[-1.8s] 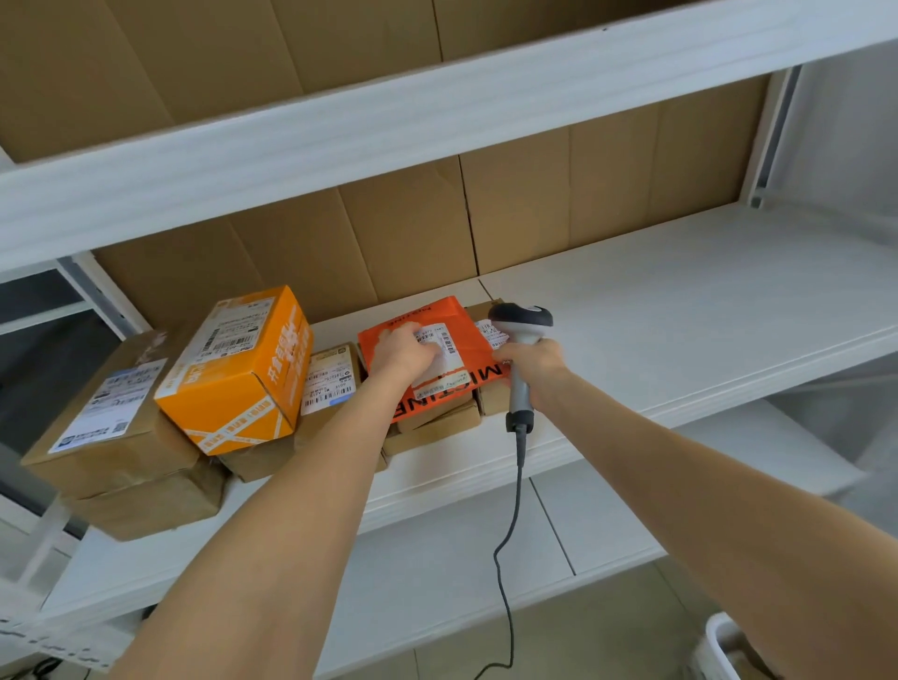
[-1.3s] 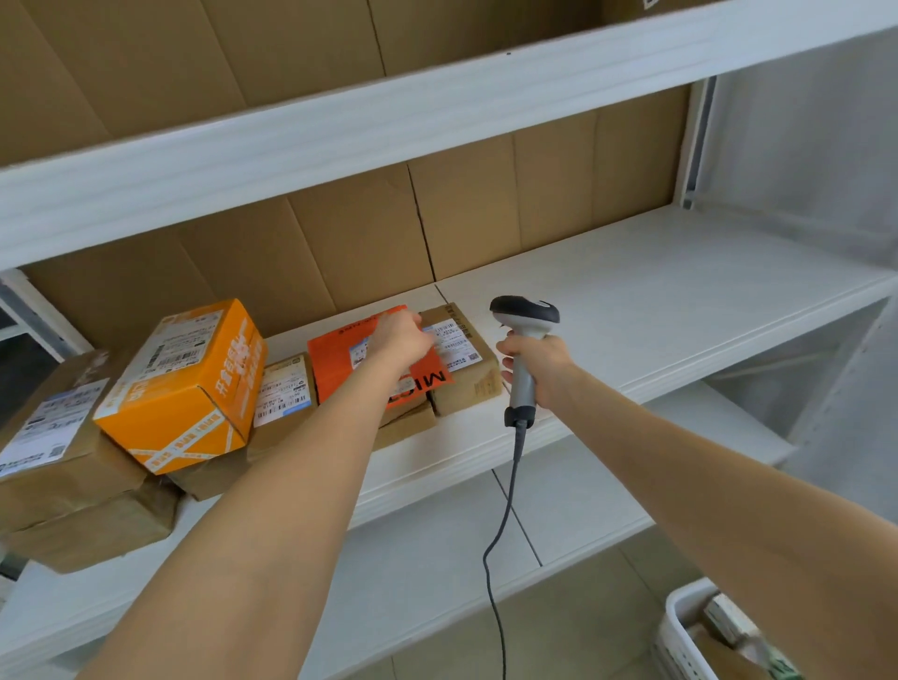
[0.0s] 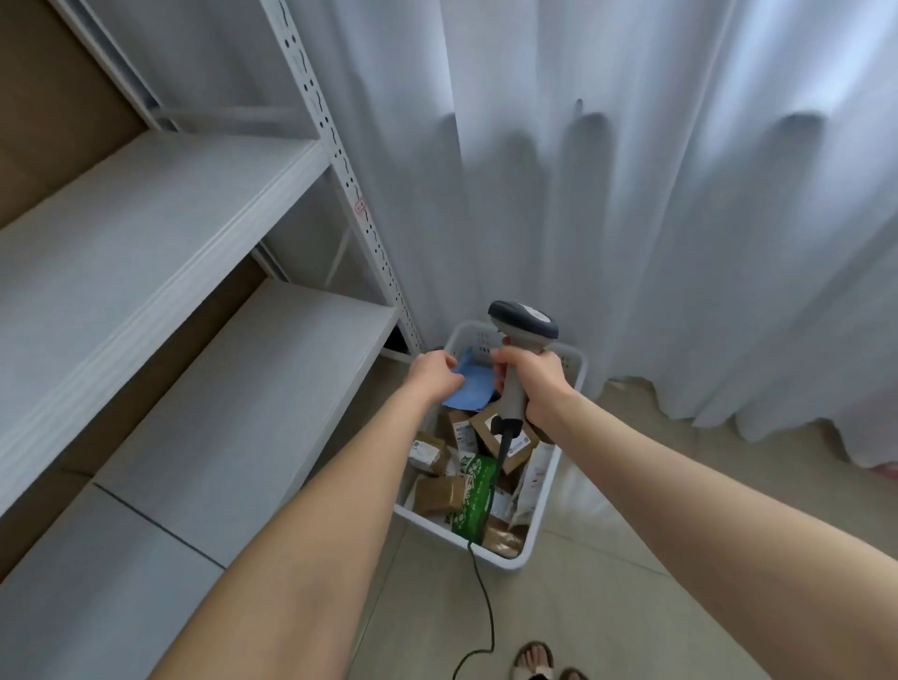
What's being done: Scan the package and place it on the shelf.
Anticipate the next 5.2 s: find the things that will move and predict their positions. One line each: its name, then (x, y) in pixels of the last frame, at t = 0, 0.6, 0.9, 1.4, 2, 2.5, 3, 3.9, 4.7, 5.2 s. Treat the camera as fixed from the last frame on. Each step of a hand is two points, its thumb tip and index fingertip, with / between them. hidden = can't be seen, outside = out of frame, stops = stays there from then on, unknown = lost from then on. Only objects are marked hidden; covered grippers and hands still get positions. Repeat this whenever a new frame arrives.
gray corded barcode scanner: (518, 358) (537, 409) (521, 413) (524, 414) (518, 400) (485, 340) (415, 272) (394, 296) (425, 291) (320, 274)
creased cardboard box with white label: (502, 433) (509, 434) (503, 434) (507, 435) (487, 417) (436, 361) (346, 302) (317, 309) (325, 308) (200, 281)
left hand: (458, 380)/(461, 373) (495, 429)/(486, 429) (499, 436)/(491, 436) (505, 435)/(493, 438) (481, 416)/(469, 413) (431, 363)/(411, 360) (335, 330)/(295, 305) (302, 343)/(257, 312) (312, 342)/(263, 314) (148, 300)/(115, 311)
right hand: (494, 357)/(500, 351) (523, 408)/(530, 407) (507, 410)/(514, 412) (513, 412)/(522, 413) (505, 400)/(510, 402) (469, 337)/(482, 340) (389, 269)/(404, 272) (364, 302)/(364, 306) (387, 293)/(388, 298) (273, 280)/(299, 273)

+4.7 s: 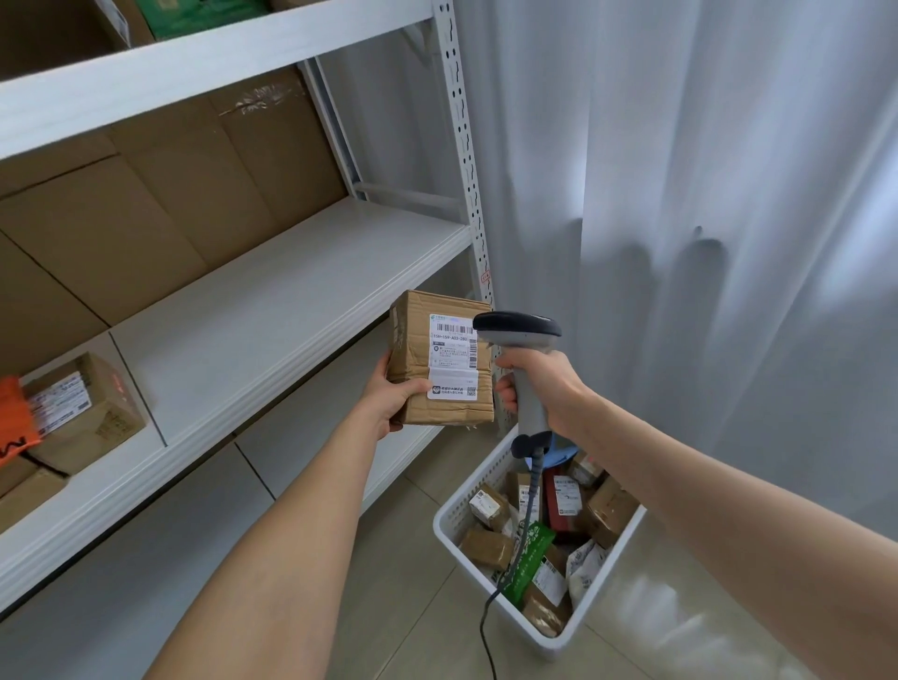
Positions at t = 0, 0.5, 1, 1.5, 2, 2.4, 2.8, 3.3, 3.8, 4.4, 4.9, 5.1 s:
gray corded barcode scanner: (526, 370) (455, 340) (244, 327) (200, 329) (366, 340) (555, 391) (650, 387) (648, 404) (630, 456) (622, 466) (617, 457) (616, 424)
creased cardboard box with white label: (443, 358) (368, 321) (195, 340) (162, 344) (156, 354) stops
taped cardboard box with red print: (610, 509) (610, 509) (610, 509) (610, 509) (610, 509) (610, 509) (610, 509) (610, 509) (610, 509) (612, 503) (600, 501) (581, 466)
left hand: (434, 384)/(404, 354) (351, 336)/(325, 335) (155, 336)/(155, 357) (142, 352)/(137, 339) (328, 357)/(337, 355) (504, 397)/(513, 394) (598, 417)/(595, 416) (604, 433)/(602, 434) (601, 486)/(596, 489) (601, 488)/(601, 496) (579, 482)/(583, 493) (563, 454)/(557, 464)
right hand: (499, 365)/(499, 369) (425, 338)/(440, 335) (211, 335)/(227, 331) (166, 329)/(183, 328) (348, 336)/(349, 336) (533, 383)/(533, 388) (629, 379)/(630, 383) (630, 399)/(632, 403) (616, 451)/(622, 455) (607, 460)/(611, 466) (605, 454)/(606, 459) (601, 422)/(605, 428)

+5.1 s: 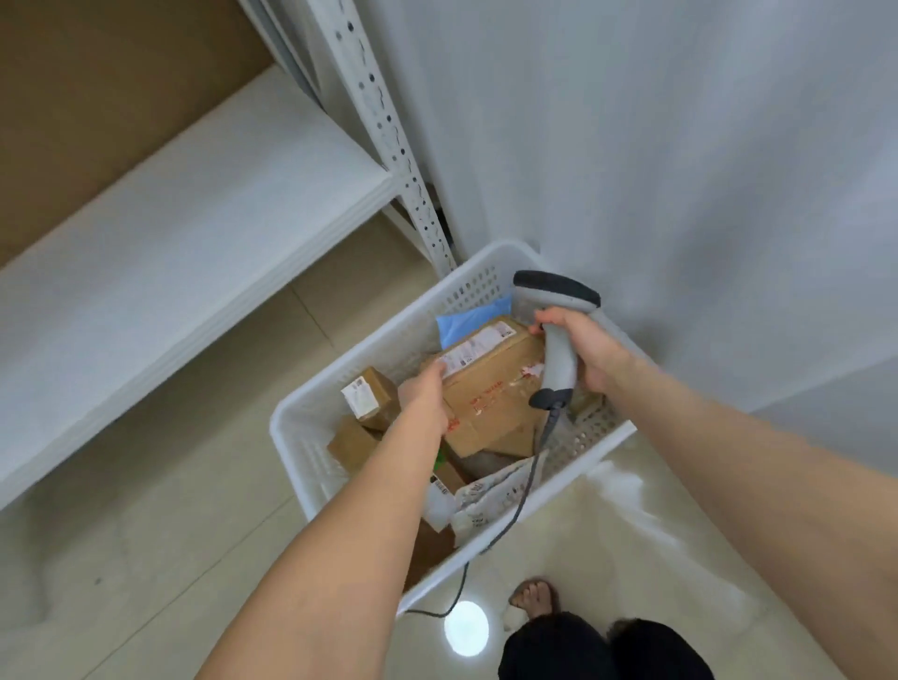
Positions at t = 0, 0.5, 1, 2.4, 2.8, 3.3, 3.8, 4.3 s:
gray corded barcode scanner: (558, 329) (515, 94) hidden hidden hidden hidden hidden hidden
taped cardboard box with red print: (490, 383) (374, 257) (108, 66) outside outside outside outside outside
left hand: (451, 363)/(443, 375) (113, 92)/(152, 177) unknown
right hand: (530, 319)/(533, 334) (424, 63)/(441, 108) unknown

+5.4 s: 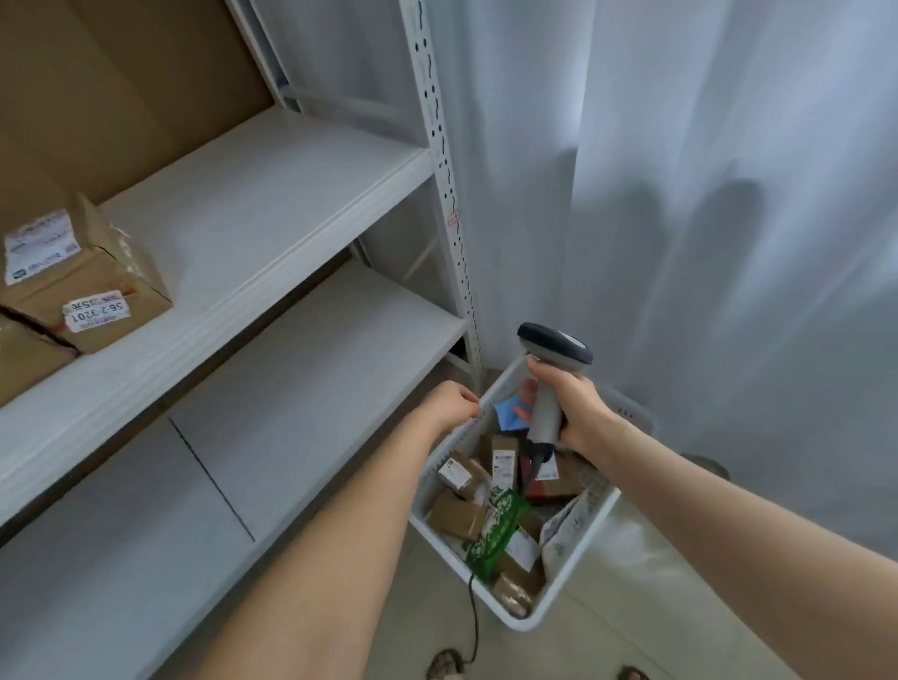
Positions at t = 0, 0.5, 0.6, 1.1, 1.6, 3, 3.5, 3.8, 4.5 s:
gray corded barcode scanner: (550, 381) (548, 407) (536, 418) (488, 460) (500, 436) (639, 292) (633, 301) (632, 301) (646, 302)
small narrow cardboard box: (463, 475) (463, 475) (463, 475) (460, 475) (464, 446) (528, 282) (504, 279) stops
left hand: (480, 408)/(481, 403) (475, 462)/(466, 453) (472, 468)/(463, 459) (464, 481)/(455, 480) (479, 438)/(461, 452) (540, 298)/(521, 292) (520, 304)/(486, 284) stops
right hand: (523, 367)/(524, 373) (529, 399)/(528, 403) (521, 410)/(521, 414) (476, 452)/(476, 458) (488, 434)/(485, 431) (611, 275)/(615, 288) (604, 295)/(600, 305) (602, 296)/(598, 302) (613, 297)/(613, 304)

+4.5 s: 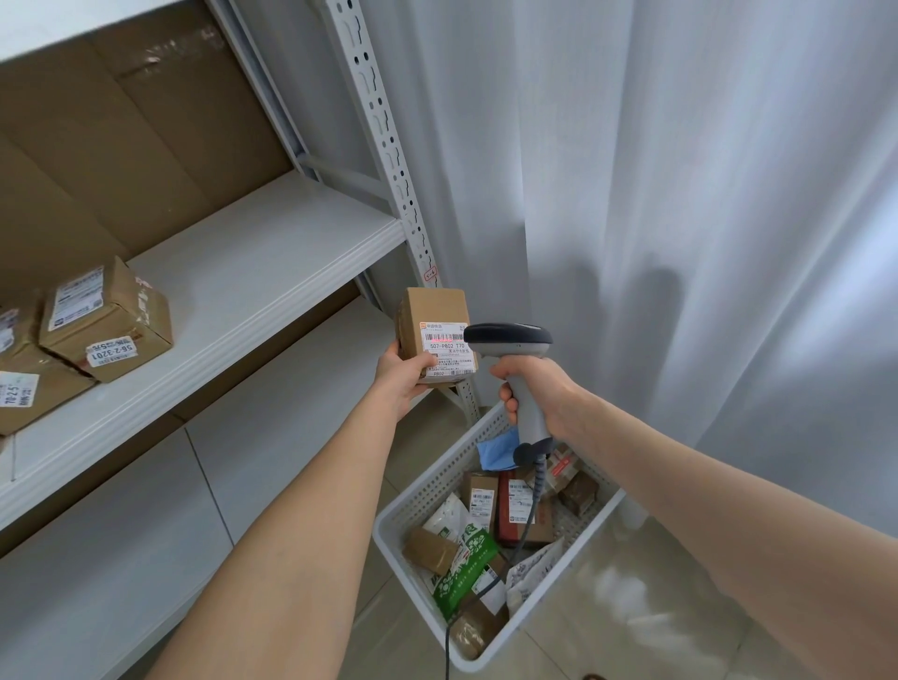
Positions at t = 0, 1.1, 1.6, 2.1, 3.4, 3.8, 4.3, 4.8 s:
gray corded barcode scanner: (518, 380) (511, 365) (484, 332) (228, 282) (81, 318) (326, 364) (486, 457) (492, 508)
small narrow cardboard box: (436, 335) (434, 334) (406, 321) (182, 281) outside stops
green and white mailer bag: (462, 559) (462, 559) (462, 559) (462, 559) (462, 559) (462, 559) (462, 559) (467, 539)
left hand: (434, 361)/(415, 340) (429, 350)/(402, 336) (391, 327)/(373, 327) (131, 288)/(136, 297) outside (274, 367)/(284, 364) (441, 481)/(440, 476) (489, 562)/(460, 529)
right hand: (489, 374)/(491, 379) (480, 357)/(480, 362) (451, 324)/(455, 329) (186, 283)/(200, 280) (39, 319)/(59, 318) (303, 361)/(306, 363) (469, 452)/(472, 457) (478, 503)/(483, 508)

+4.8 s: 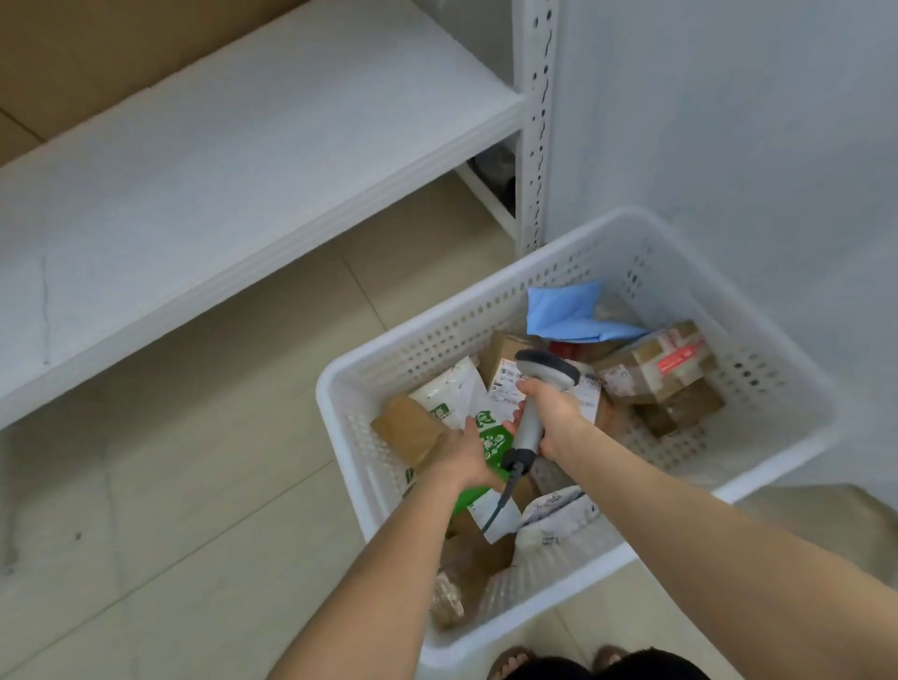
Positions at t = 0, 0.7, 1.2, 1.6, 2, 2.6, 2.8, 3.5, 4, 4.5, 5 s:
gray corded barcode scanner: (537, 401) (577, 371) outside hidden hidden hidden hidden hidden hidden hidden hidden
green and white mailer bag: (477, 437) (510, 379) (613, 57) hidden hidden hidden hidden hidden hidden hidden outside
left hand: (507, 490)/(468, 418) (465, 372)/(484, 369) unknown
right hand: (512, 386)/(518, 396) (546, 314)/(551, 354) outside/(861, 100) unknown

